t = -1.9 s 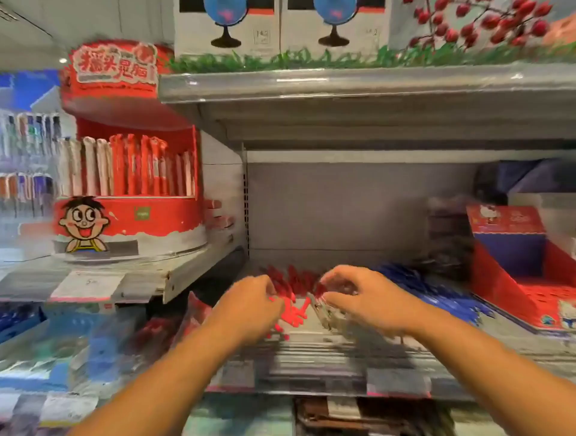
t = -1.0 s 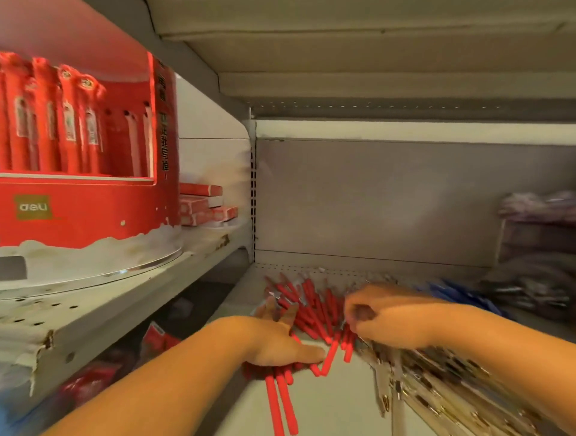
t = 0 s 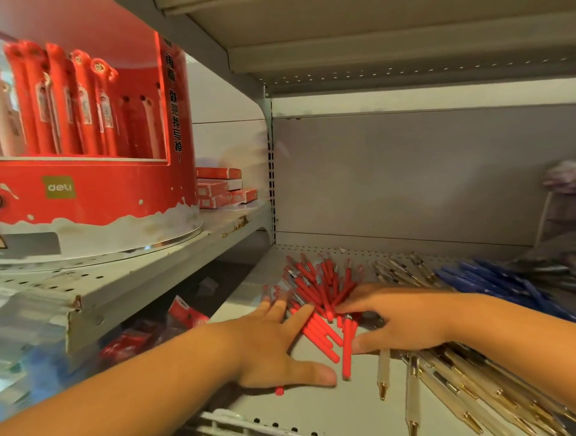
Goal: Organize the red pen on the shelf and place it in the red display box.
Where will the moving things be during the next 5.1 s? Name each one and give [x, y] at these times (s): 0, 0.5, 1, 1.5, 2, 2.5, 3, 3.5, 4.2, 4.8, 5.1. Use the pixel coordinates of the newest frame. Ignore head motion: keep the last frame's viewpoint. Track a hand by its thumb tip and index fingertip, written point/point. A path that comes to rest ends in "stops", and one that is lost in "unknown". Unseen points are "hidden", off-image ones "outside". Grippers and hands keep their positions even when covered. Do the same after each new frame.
bunch of red pens: [320, 306] [320, 305] [321, 299] [322, 298] [321, 308] [328, 291] [335, 293] [339, 293] [324, 305] [322, 307] [329, 305]
left hand: [332, 380]/[314, 301] [350, 369]/[333, 295] [353, 370]/[342, 300] [341, 340]/[317, 268] [342, 354]/[328, 276] [355, 347]/[374, 302] [360, 337]/[366, 300] [366, 328]/[367, 297] [278, 295]/[249, 273] [307, 279]/[270, 268] [328, 287]/[303, 299]
right hand: [342, 343]/[321, 323] [347, 314]/[329, 296] [340, 297]/[331, 287] [352, 323]/[325, 297] [334, 330]/[301, 298] [334, 255]/[327, 251] [317, 256]/[321, 290] [324, 253]/[317, 285] [365, 314]/[328, 274] [343, 315]/[317, 278] [332, 279]/[313, 265]

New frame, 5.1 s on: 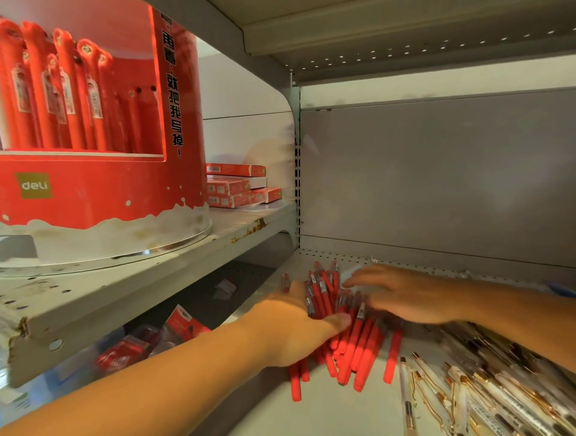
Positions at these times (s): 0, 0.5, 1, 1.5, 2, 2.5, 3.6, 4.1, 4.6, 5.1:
bunch of red pens: [349, 334] [345, 329] [348, 331] [346, 331] [358, 333] [362, 340] [360, 348] [371, 345] [364, 340] [365, 336]
left hand: [349, 313]/[317, 324] [363, 356]/[324, 294] [360, 361]/[324, 289] [340, 399]/[333, 298] [363, 371]/[335, 276] [379, 396]/[364, 296] [388, 409]/[379, 325] [401, 411]/[401, 321] [388, 406]/[381, 323] [387, 395]/[381, 319]
right hand: [356, 300]/[334, 281] [294, 285]/[308, 286] [305, 284]/[316, 286] [318, 262]/[322, 250] [344, 266]/[350, 235] [343, 277]/[347, 282] [382, 344]/[365, 324] [407, 338]/[384, 303] [397, 337]/[370, 300] [315, 273]/[319, 290]

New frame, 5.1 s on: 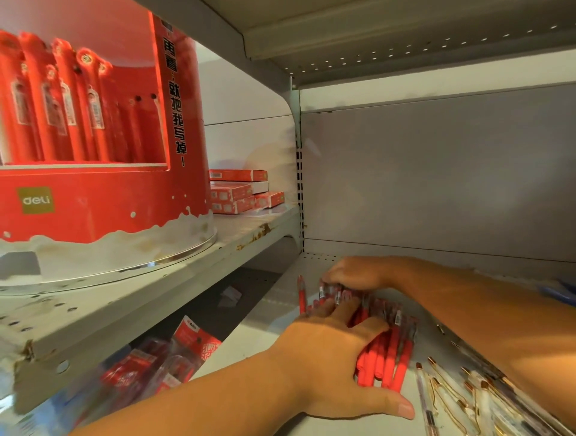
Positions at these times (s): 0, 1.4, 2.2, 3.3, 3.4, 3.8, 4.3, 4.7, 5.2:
bunch of red pens: [378, 342] [385, 350] [392, 346] [386, 343] [386, 343] [387, 338] [394, 349] [366, 347] [341, 337]
single red pen: [302, 297] [305, 311] [268, 306] hidden hidden hidden hidden hidden hidden
left hand: [407, 404]/[394, 323] [390, 400]/[394, 325] [386, 378]/[389, 323] [374, 385]/[379, 316] [374, 385]/[377, 314] [388, 371]/[377, 313] [377, 315]/[359, 294] [354, 312]/[327, 304] [339, 303]/[313, 287]
right hand: [323, 278]/[327, 295] [301, 296]/[295, 302] [304, 299]/[306, 302] [325, 288]/[298, 299] [325, 286]/[300, 293] [342, 272]/[331, 291] [416, 317]/[405, 303] [370, 357]/[348, 314] [349, 338]/[334, 297]

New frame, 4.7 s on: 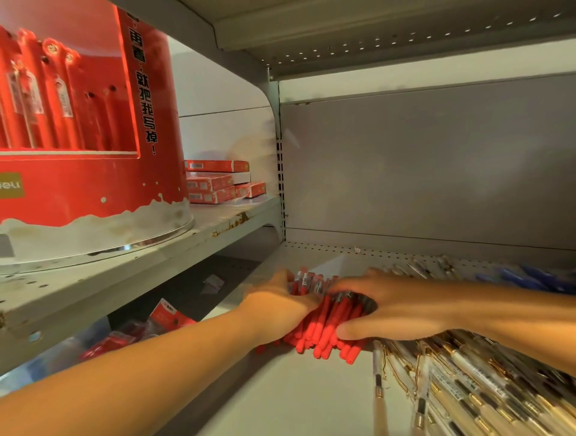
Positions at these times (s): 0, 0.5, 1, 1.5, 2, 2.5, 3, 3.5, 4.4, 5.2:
bunch of red pens: [322, 319] [306, 313] [319, 311] [276, 289] stops
single red pen: hidden hidden hidden [223, 332] [223, 332] [223, 332] [225, 329] [249, 317] [245, 297] [245, 297]
small bunch of beige gold-tipped pens: hidden hidden [387, 401] [387, 401] [389, 416] [396, 416] [396, 416] [396, 416] [380, 378] [368, 351]
left hand: [322, 293]/[300, 286] [310, 285]/[288, 272] [317, 276]/[293, 253] [356, 309]/[325, 322] [406, 385]/[369, 389] [258, 282]/[248, 284] [228, 312]/[229, 314] [272, 282]/[267, 281] [384, 347]/[373, 358] [370, 342]/[355, 347]
right hand: [330, 330]/[314, 294] [314, 315]/[305, 279] [369, 313]/[361, 303] [417, 351]/[428, 346] [394, 371]/[406, 343] [376, 348]/[389, 336] [371, 343]/[384, 344] [375, 345]/[384, 346] outside/[419, 393] [396, 353]/[405, 342]

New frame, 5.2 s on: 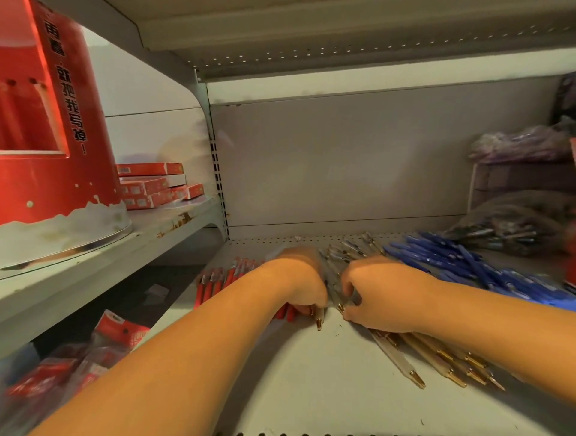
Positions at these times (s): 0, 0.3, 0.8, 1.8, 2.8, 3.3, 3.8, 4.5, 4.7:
pile of beige gold-tipped pens: [428, 342] [428, 342] [428, 342] [428, 342] [412, 306] [412, 296] [345, 295] [415, 302] [415, 302]
small bunch of beige gold-tipped pens: [319, 313] [325, 314] [319, 308] [325, 308] [321, 310] [319, 308] [316, 305] [333, 310] [355, 301]
left hand: [319, 305]/[307, 312] [344, 287]/[347, 286] [310, 286]/[333, 293] [325, 290]/[344, 287] [314, 285]/[319, 305] [313, 292]/[312, 302] [313, 276]/[316, 284] [361, 273]/[358, 257] [384, 327]/[373, 279]
right hand: [340, 307]/[346, 298] [355, 329]/[369, 314] [360, 317]/[383, 311] [346, 287]/[348, 285] [406, 335]/[420, 308] [383, 288]/[396, 286] [321, 264]/[322, 269] [355, 250]/[353, 261] [368, 297]/[383, 287]

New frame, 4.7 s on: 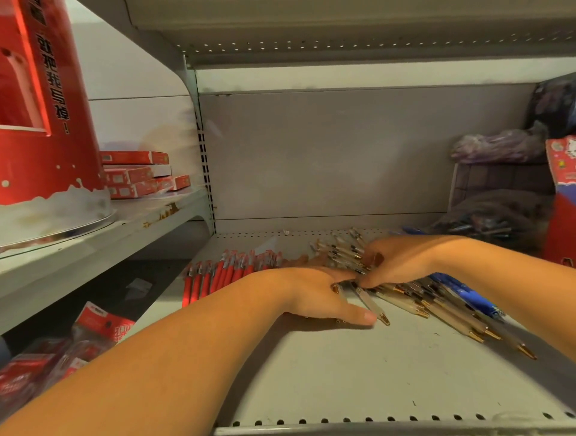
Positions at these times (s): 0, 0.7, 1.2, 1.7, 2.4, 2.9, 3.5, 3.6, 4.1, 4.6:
pile of beige gold-tipped pens: [409, 292] [417, 296] [411, 289] [396, 284] [402, 268] [365, 290] [375, 286] [374, 285] [372, 281] [387, 274]
small bunch of beige gold-tipped pens: [347, 292] [365, 299] [334, 288] [331, 293] [332, 291] [330, 290] [349, 300] [350, 298] [350, 292] [356, 292]
left hand: [376, 315]/[363, 271] [397, 328]/[376, 307] [357, 316]/[340, 293] [353, 322]/[352, 293] [357, 324]/[349, 290] [365, 306]/[342, 283] [378, 338]/[365, 274] [378, 330]/[364, 275] [395, 336]/[365, 277] [385, 315]/[361, 262]
right hand: [358, 288]/[372, 279] [387, 310]/[386, 266] [408, 317]/[421, 289] [382, 302]/[396, 292] [376, 265]/[390, 269] [337, 273]/[345, 282] [372, 286]/[372, 282] [373, 293]/[369, 281] [363, 280]/[369, 291] [347, 259]/[342, 264]

